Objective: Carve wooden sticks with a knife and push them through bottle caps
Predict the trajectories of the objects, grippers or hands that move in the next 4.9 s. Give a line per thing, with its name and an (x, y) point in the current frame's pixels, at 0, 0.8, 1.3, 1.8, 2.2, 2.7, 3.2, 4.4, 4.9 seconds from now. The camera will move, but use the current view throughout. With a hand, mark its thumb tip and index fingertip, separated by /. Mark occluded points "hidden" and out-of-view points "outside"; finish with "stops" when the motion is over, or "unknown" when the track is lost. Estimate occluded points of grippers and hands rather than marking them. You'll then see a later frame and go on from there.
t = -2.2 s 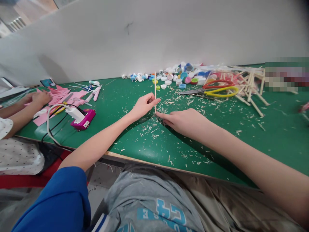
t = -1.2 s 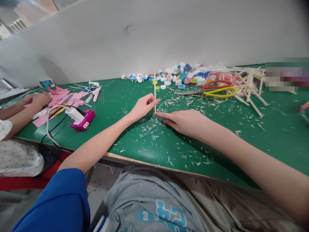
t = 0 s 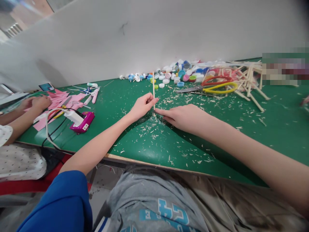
right hand: (165, 117)/(157, 110) (167, 117)/(157, 110) (165, 117)/(157, 111) (166, 119)/(158, 113) (165, 121)/(157, 115) (172, 118)/(158, 112) (173, 117)/(155, 111) (169, 118)/(154, 111) (171, 116)/(157, 110)

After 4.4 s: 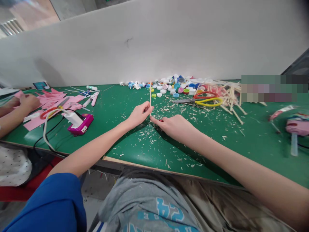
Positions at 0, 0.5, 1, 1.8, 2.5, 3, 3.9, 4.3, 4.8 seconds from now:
right hand: (166, 125)/(152, 117) (168, 123)/(155, 116) (167, 123)/(154, 114) (158, 123)/(163, 121) (157, 122)/(162, 121) (159, 122)/(164, 122) (156, 120)/(161, 120) (156, 120)/(161, 121) (156, 121)/(161, 124)

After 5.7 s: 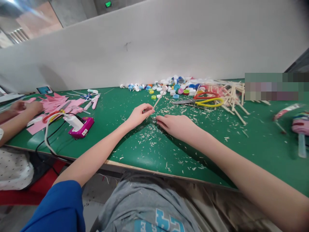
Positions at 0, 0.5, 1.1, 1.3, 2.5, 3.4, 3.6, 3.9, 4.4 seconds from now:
right hand: (158, 122)/(158, 121) (161, 121)/(160, 121) (161, 122)/(165, 123) (160, 122)/(167, 123) (159, 123)/(165, 122) (158, 123)/(164, 123) stops

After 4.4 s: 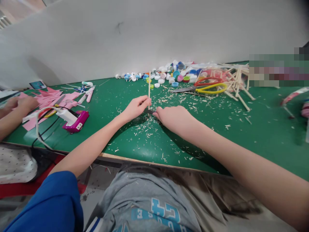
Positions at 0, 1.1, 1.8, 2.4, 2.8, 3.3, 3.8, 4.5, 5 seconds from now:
thin wooden stick: (149, 93) (140, 93) (139, 93) (142, 93) (142, 92) (141, 92) (139, 94) stops
small dark knife: (153, 112) (150, 113) (148, 113) (147, 112) (147, 113) (146, 113) (148, 117) (143, 116) (144, 112)
left hand: (150, 100)/(149, 106) (144, 86)/(145, 95) (141, 84)/(143, 95) (145, 84)/(145, 96) (146, 86)/(146, 96) (146, 86)/(146, 96) (144, 86)/(144, 95) stops
right hand: (155, 114)/(162, 115) (154, 115)/(161, 114) (151, 116)/(157, 114) (150, 115)/(156, 115) (151, 116)/(157, 116) (148, 116)/(155, 115) (151, 120)/(158, 120) (145, 118)/(151, 118) (147, 115)/(154, 115)

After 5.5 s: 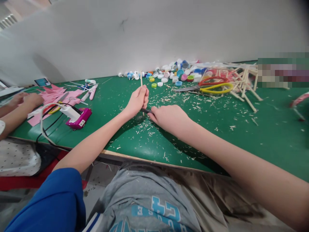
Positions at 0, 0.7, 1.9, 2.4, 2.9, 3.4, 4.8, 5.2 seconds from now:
left hand: (147, 84)/(146, 94) (147, 82)/(145, 94) (146, 81)/(145, 94) (149, 82)/(147, 95) (154, 86)/(150, 98) (153, 85)/(149, 99) (146, 78)/(149, 91) (148, 81)/(149, 95)

